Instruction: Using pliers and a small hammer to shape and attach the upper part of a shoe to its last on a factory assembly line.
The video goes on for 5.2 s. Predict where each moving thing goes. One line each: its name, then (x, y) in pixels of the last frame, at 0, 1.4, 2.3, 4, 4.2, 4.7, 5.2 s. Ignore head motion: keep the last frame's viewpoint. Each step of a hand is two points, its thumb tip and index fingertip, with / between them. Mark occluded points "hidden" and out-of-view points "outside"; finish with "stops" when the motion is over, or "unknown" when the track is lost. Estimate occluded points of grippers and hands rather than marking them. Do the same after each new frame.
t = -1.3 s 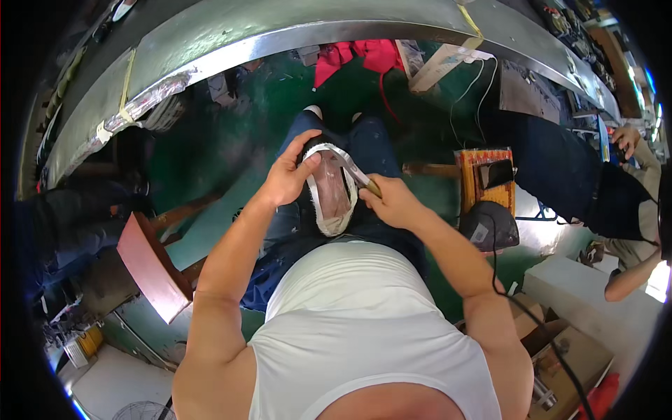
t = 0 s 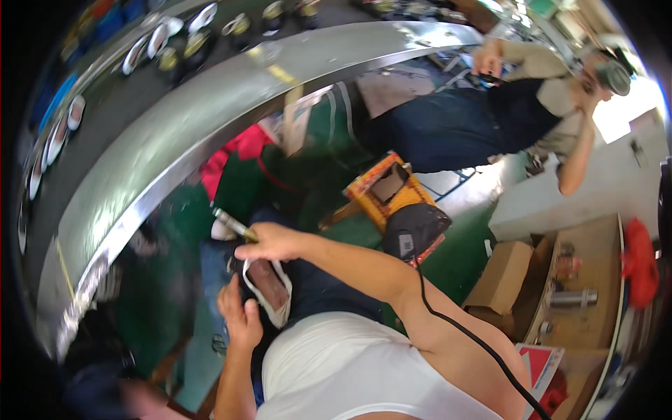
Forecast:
metal lasting pliers with hammer head: (235, 225) (299, 260) (303, 292) (329, 253) (320, 269) (295, 271) (296, 271)
black loafer on a last: (267, 288) (294, 268) (289, 268) (278, 271) (277, 270) (289, 273) (287, 270)
left hand: (253, 301)/(233, 277) (286, 310)/(261, 275) (254, 288)/(254, 279) (265, 262)/(235, 234) (275, 302)/(263, 287) (250, 290)/(252, 278) (273, 277)/(256, 265)
right hand: (239, 255)/(253, 251) (319, 280)/(315, 267) (325, 295)/(315, 283) (334, 273)/(331, 272) (341, 290)/(333, 281) (323, 283)/(328, 272) (308, 281)/(307, 272)

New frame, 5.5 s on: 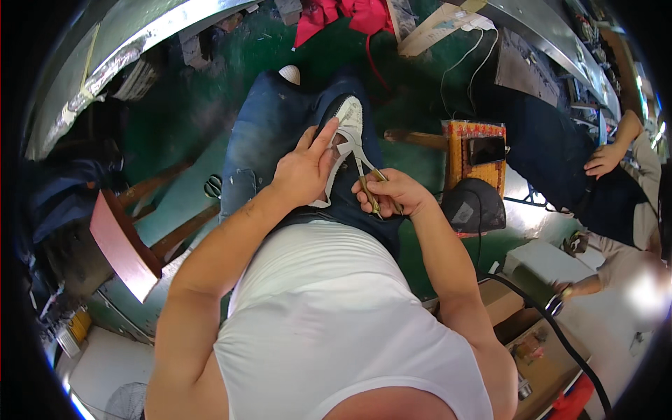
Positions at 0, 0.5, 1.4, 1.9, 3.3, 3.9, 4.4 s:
metal lasting pliers with hammer head: (362, 166) (360, 116) (380, 150) (377, 147) (394, 114) (374, 148) (352, 171)
black loafer on a last: (338, 147) (336, 148) (328, 146) outside outside outside hidden
black loafer on a last: hidden hidden hidden hidden hidden (244, 103) (310, 167)
left hand: (329, 152)/(334, 119) (327, 155)/(301, 120) (331, 126)/(318, 117) unknown
right hand: (368, 182)/(356, 189) (367, 137)/(369, 149) (384, 159)/(373, 171) (386, 150)/(371, 167) (405, 108)/(386, 128) (382, 151)/(364, 167) (357, 206)/(354, 194)

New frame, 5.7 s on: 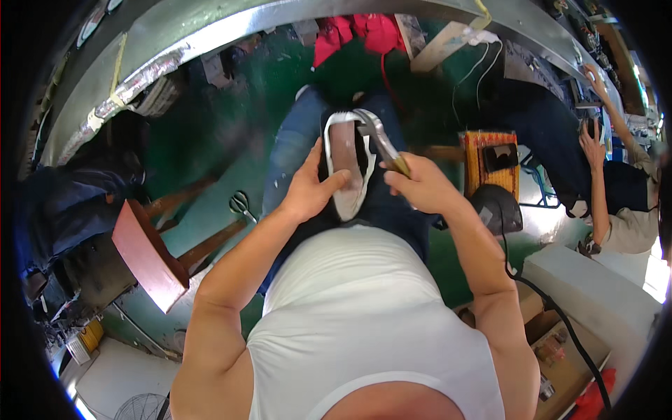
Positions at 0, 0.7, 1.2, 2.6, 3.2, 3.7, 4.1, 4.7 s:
metal lasting pliers with hammer head: (383, 144) (390, 183) (379, 174) (381, 143) (371, 179) (427, 171) (398, 184) (389, 180)
black loafer on a last: (348, 163) (358, 167) (365, 169) (364, 165) (365, 159) (364, 156) (374, 164) (368, 166)
right hand: (388, 175)/(392, 177) (415, 202)/(408, 173) (407, 202)/(414, 195) (388, 159)/(399, 171) (382, 197)/(385, 199) (420, 189)/(418, 190) (410, 212)/(412, 209) (397, 199)/(400, 191)

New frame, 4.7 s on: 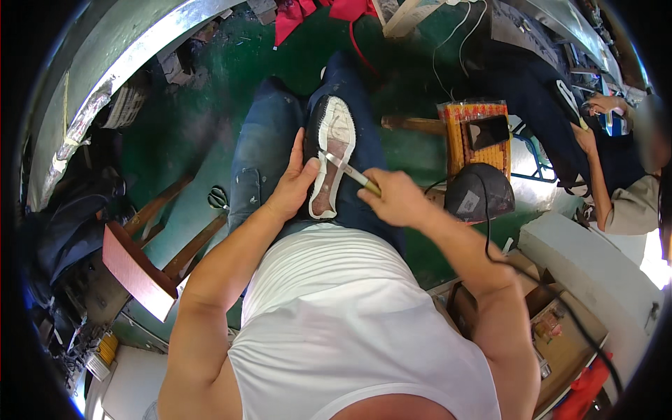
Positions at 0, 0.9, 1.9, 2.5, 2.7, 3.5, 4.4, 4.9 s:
metal lasting pliers with hammer head: (352, 172) (373, 164) (350, 167) (372, 159) (372, 152) (374, 114) (369, 110) (366, 108)
black loafer on a last: (331, 155) (337, 151) (336, 149) (217, 38) outside hidden hidden hidden
left hand: (316, 158)/(303, 131) (332, 157)/(336, 124) (329, 186)/(305, 139) (173, 50)/(227, 37) outside unknown
right hand: (362, 194)/(366, 182) (375, 180)/(370, 192) (360, 175)/(377, 173) (374, 162)/(371, 177) (377, 158)/(370, 175) (384, 120)/(378, 147) (385, 124)/(375, 136) (376, 113)/(367, 142)

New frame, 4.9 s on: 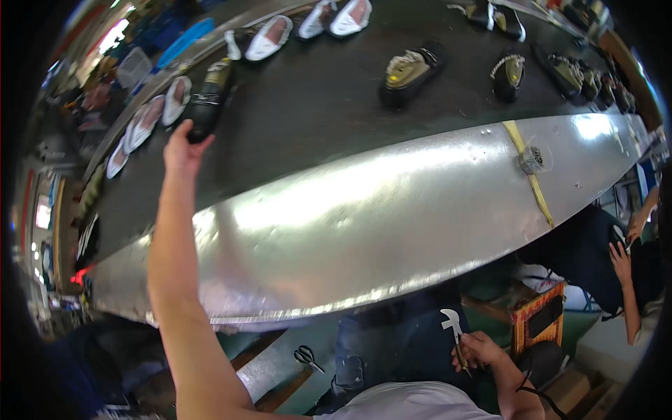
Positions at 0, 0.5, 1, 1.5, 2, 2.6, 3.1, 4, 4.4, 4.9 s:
metal lasting pliers with hammer head: (458, 336) (449, 358) (470, 361) (446, 388) (417, 384) outside (434, 397) (437, 412) stops
black loafer on a last: (210, 99) (324, 339) (422, 383) (414, 393) (395, 404) outside outside (426, 398) (427, 405) (425, 392)
left hand: (188, 120)/(191, 119) (259, 337)/(327, 331) (412, 392)/(391, 368) (418, 369)/(414, 338) (386, 380)/(384, 359) (392, 417)/(364, 387) (418, 418)/(404, 408) (425, 402)/(426, 386) (410, 396)/(424, 381) (411, 388)/(409, 359)
right hand: (464, 334)/(454, 354) (445, 367)/(443, 367) (457, 376)/(455, 363) (446, 406)/(444, 396) (419, 396)/(421, 388) outside/(434, 417) (426, 412)/(429, 392) (449, 369)/(429, 380) (436, 368)/(419, 381) (434, 358)/(419, 366)

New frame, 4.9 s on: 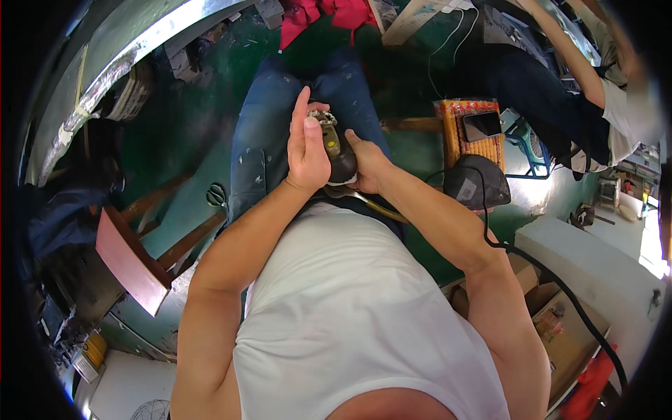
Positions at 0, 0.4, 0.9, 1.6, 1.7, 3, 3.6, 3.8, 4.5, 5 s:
metal lasting pliers with hammer head: (359, 196) (359, 196) (359, 196) (359, 196) (359, 196) (360, 166) (350, 168) (344, 163) (352, 142) (361, 105)
black loafer on a last: (334, 152) (329, 145) (327, 128) (302, 87) (314, 75) (336, 148) (336, 149) (335, 154) (331, 144) (331, 146)
left hand: (308, 121)/(307, 91) (296, 88)/(304, 72) (298, 69)/(309, 66) (319, 121)/(303, 73) (320, 104)/(293, 64) (336, 178)/(310, 143) (334, 183)/(298, 142) (311, 151)/(317, 149) (307, 142)/(303, 130) (323, 158)/(320, 130)
right hand: (346, 130)/(330, 147) (346, 135)/(333, 157) (331, 156)/(319, 94) (311, 105)/(297, 53) (313, 101)/(327, 28) (394, 183)/(383, 156) (383, 186)/(381, 170) (377, 185)/(387, 175) (378, 156)/(370, 136) (374, 130)/(380, 137)

